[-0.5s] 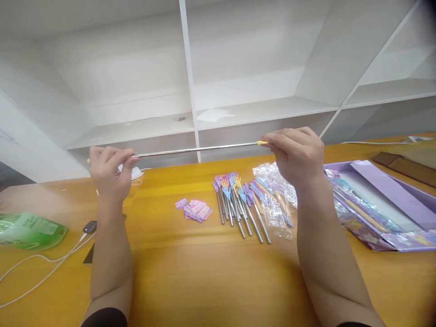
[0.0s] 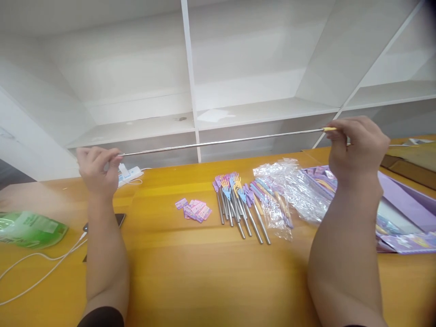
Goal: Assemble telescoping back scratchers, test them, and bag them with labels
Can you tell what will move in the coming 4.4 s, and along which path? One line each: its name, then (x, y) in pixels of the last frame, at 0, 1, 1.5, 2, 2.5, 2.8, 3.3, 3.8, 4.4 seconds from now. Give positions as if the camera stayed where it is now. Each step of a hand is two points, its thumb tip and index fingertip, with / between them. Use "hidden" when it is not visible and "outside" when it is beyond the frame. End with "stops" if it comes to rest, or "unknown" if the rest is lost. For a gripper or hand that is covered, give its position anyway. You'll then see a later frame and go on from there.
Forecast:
yellow telescoping back scratcher: (215, 144) (225, 143) (221, 144) (222, 148) (214, 151) (206, 160) (201, 169) (192, 184) (192, 184)
left hand: (123, 158)/(121, 156) (125, 159)/(119, 157) (120, 160)/(117, 157) (124, 163)/(123, 160) (132, 162)/(130, 161) (157, 168)/(158, 166) (181, 171)/(183, 171) (201, 183)/(202, 184) (203, 184)/(202, 182)
right hand: (328, 127)/(322, 132) (360, 129)/(347, 122) (347, 138)/(339, 124) (346, 135)/(339, 127) (312, 140)/(306, 136) (278, 152)/(271, 148) (251, 163)/(246, 164) (215, 184)/(217, 193) (214, 187)/(217, 193)

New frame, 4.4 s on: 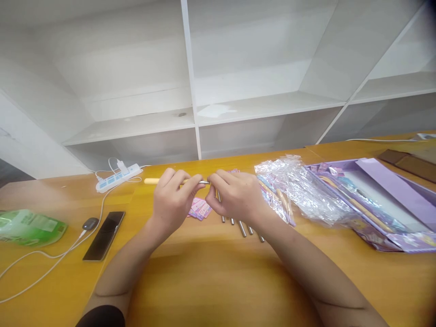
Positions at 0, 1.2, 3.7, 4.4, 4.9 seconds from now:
yellow telescoping back scratcher: (191, 182) (191, 169) (239, 147) (226, 150) (204, 161)
left hand: (202, 181)/(201, 180) (172, 169)/(171, 168) (111, 156)/(109, 154) (85, 167)/(88, 156) (128, 166)/(125, 163)
right hand: (214, 184)/(217, 190) (255, 166)/(246, 171) unknown

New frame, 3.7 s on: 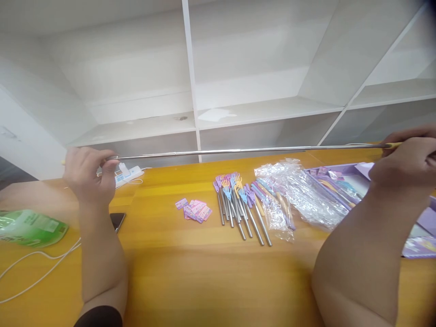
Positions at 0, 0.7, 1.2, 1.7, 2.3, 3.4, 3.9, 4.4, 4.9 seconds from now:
yellow telescoping back scratcher: (238, 151) (225, 153) (204, 164) (199, 175) (196, 195) (193, 187) (195, 176) (195, 168) (200, 157)
left hand: (115, 159)/(113, 156) (90, 169)/(93, 158) (131, 168)/(128, 165) (175, 176)/(172, 173) (205, 190)/(207, 191) (197, 190)/(203, 187) (176, 177)/(180, 177) (169, 168)/(172, 167) (141, 159)/(138, 160)

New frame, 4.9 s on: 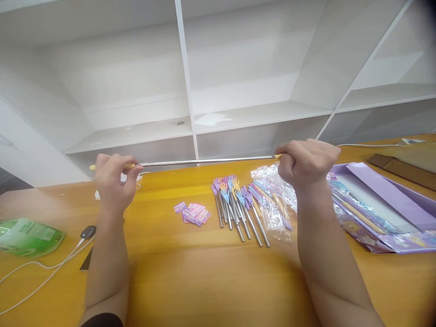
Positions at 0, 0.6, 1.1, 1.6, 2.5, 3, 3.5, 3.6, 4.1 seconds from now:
yellow telescoping back scratcher: (198, 162) (222, 157) (230, 157) (224, 159) (202, 177) (197, 198) (192, 187) (192, 186) (185, 186)
left hand: (140, 165)/(137, 166) (121, 164)/(116, 163) (136, 174)/(119, 167) (127, 161)/(112, 168) (178, 185)/(177, 181) (184, 198)/(193, 194) (196, 193)/(199, 182) (196, 192)/(198, 181) (193, 186)/(192, 186)
right hand: (286, 156)/(277, 157) (358, 149)/(341, 146) unknown

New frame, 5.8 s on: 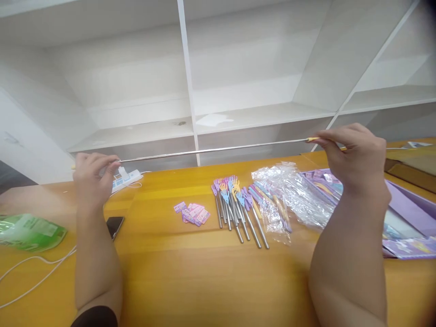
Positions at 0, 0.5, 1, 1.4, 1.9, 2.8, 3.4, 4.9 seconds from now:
yellow telescoping back scratcher: (207, 151) (221, 144) (209, 146) (206, 148) (197, 151) (179, 186) (186, 183) (206, 199)
clear plastic sleeve bag: hidden hidden hidden hidden hidden hidden (276, 177) (266, 147)
left hand: (121, 163)/(117, 161) (123, 163)/(123, 160) (120, 163)/(117, 161) (116, 163)/(116, 161) (134, 164)/(136, 163) (184, 181)/(186, 180) (188, 184)/(189, 184) (210, 195)/(218, 206)
right hand: (316, 136)/(311, 140) (357, 129)/(353, 115) (336, 131)/(328, 120) (332, 132)/(317, 126) (297, 141)/(277, 137) (213, 183)/(201, 177) (276, 179)/(289, 184) (276, 128)/(277, 139)

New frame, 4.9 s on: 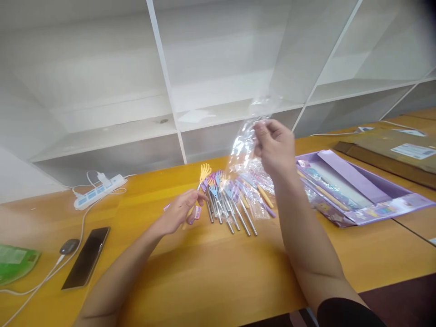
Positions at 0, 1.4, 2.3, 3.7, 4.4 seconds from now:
yellow telescoping back scratcher: (194, 198) (193, 193) (197, 184) (151, 174) (154, 168)
clear plastic sleeve bag: (247, 141) (85, 144) (112, 154) (131, 167) (148, 163)
left hand: (198, 193)/(207, 203) (148, 170)/(155, 173) (163, 177)/(176, 173) (165, 177)/(175, 174) (182, 184)/(185, 173)
right hand: (254, 122)/(256, 132) (182, 190)/(180, 192) (185, 188)/(185, 175) (190, 190)/(185, 187) (188, 193)/(185, 186)

